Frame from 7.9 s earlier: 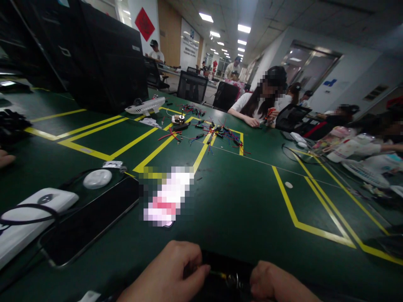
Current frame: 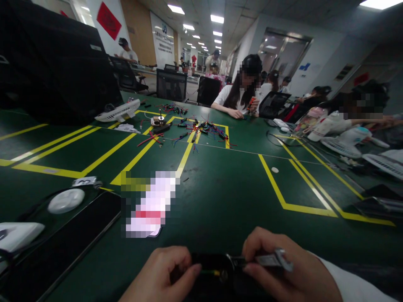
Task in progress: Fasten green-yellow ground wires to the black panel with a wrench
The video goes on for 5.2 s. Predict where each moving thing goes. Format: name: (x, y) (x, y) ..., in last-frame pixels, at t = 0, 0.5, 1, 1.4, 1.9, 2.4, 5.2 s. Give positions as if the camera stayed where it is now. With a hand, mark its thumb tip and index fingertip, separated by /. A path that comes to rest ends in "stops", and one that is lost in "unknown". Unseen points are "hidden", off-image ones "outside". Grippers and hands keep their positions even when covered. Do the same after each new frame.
silver open-end wrench: (263, 261) (263, 275) (262, 291) (263, 277) (260, 280) (257, 283) (266, 286)

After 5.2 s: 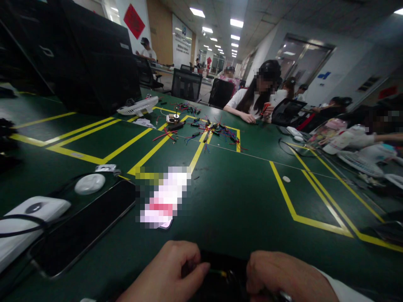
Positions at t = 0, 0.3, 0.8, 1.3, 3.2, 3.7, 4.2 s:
silver open-end wrench: (276, 294) (272, 282) (272, 290) (273, 297) (279, 273) hidden hidden
right hand: (255, 296)/outside (258, 292)/(257, 292) unknown

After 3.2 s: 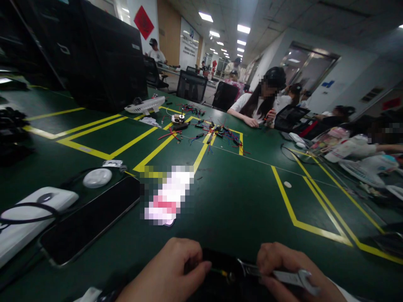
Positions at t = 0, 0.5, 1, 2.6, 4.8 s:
silver open-end wrench: (280, 275) hidden hidden (276, 297) hidden

